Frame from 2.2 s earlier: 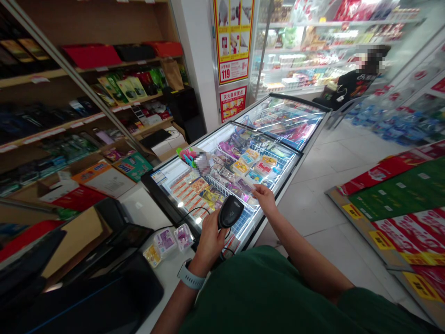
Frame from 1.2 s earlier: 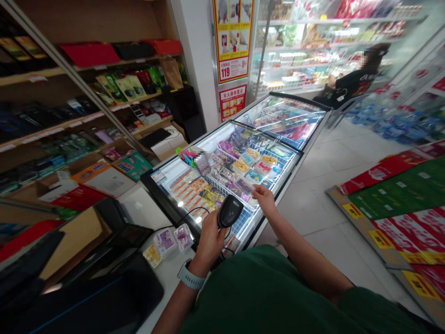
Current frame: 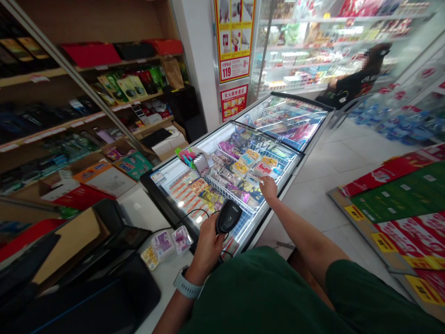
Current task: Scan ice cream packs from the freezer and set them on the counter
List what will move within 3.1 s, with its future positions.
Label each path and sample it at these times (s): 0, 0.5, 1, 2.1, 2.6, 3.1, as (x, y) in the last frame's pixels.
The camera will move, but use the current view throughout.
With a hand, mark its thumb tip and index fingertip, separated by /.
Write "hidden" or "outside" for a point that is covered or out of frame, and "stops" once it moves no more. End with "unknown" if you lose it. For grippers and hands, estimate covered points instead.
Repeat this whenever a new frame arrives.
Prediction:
black barcode scanner: (228, 216) (229, 216) (230, 216) (227, 222) (224, 225) (224, 225)
left hand: (223, 230)/(224, 214) (223, 230)/(225, 214) (223, 231)/(226, 214) (222, 236)/(221, 216) (218, 240)/(218, 219) (217, 240)/(218, 219)
right hand: (262, 183)/(259, 178) (260, 186)/(256, 183) (260, 189)/(256, 185) (222, 208)/(219, 204) unknown

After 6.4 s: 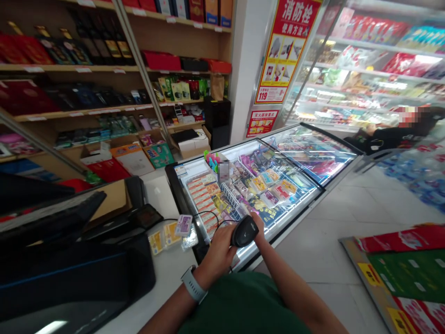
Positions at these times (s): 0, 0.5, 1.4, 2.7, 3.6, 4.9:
black barcode scanner: (245, 232) (242, 230) (237, 221) (239, 224) stops
purple ice cream pack: (244, 212) (258, 208) (259, 197) (258, 198) hidden (269, 196)
left hand: (235, 246)/(241, 227) (234, 244)/(239, 227) (229, 234)/(235, 219) (231, 236)/(237, 220) stops
right hand: (249, 218)/(247, 216) (259, 212)/(260, 209) (267, 203)/(269, 199) (266, 204)/(268, 200) unknown

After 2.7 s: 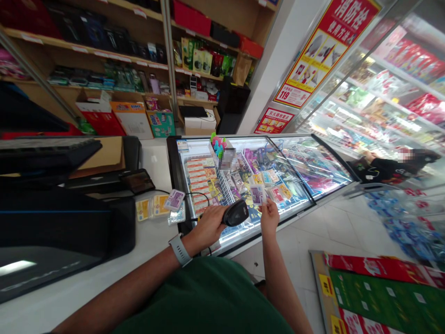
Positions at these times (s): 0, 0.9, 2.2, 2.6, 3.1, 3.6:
purple ice cream pack: (259, 195) hidden (266, 196) stops

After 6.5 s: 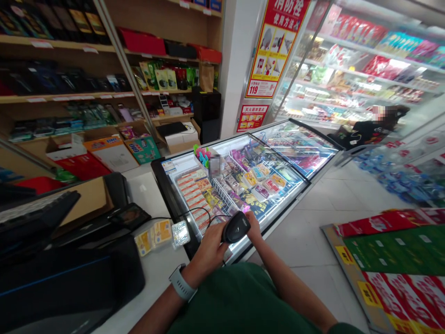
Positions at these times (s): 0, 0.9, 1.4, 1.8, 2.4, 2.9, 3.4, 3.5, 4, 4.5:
black barcode scanner: (236, 227) (236, 228) (234, 224) (233, 222) (231, 219) (230, 218) stops
purple ice cream pack: hidden (249, 209) (253, 199) (253, 196) (253, 191) (253, 187) (252, 186) stops
left hand: (228, 241)/(233, 224) (228, 240)/(233, 223) (225, 237)/(231, 219) (224, 235)/(229, 217) (224, 233)/(228, 216) (224, 231)/(227, 215) stops
right hand: (243, 220)/(245, 217) (255, 213)/(258, 213) (261, 204)/(263, 202) (261, 202)/(264, 200) (261, 197)/(263, 194) (261, 195)/(262, 192) stops

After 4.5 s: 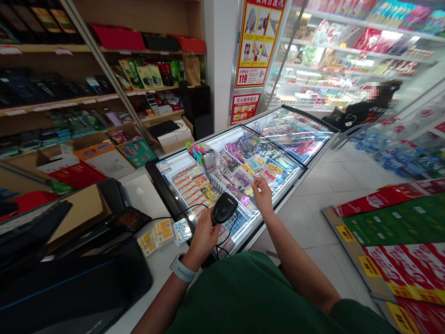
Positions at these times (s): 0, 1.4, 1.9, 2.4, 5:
purple ice cream pack: (243, 178) (263, 175) (267, 175) stops
right hand: (253, 184)/(254, 180) (267, 181)/(268, 180) (269, 183)/(269, 181) (266, 185)/(266, 180) unknown

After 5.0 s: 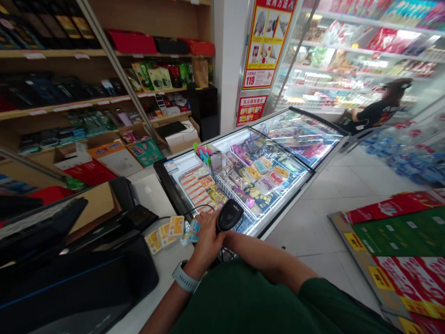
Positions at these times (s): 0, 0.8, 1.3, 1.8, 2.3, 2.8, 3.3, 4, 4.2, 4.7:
blue ice cream pack: hidden hidden hidden hidden (242, 213) (247, 201) (250, 190) stops

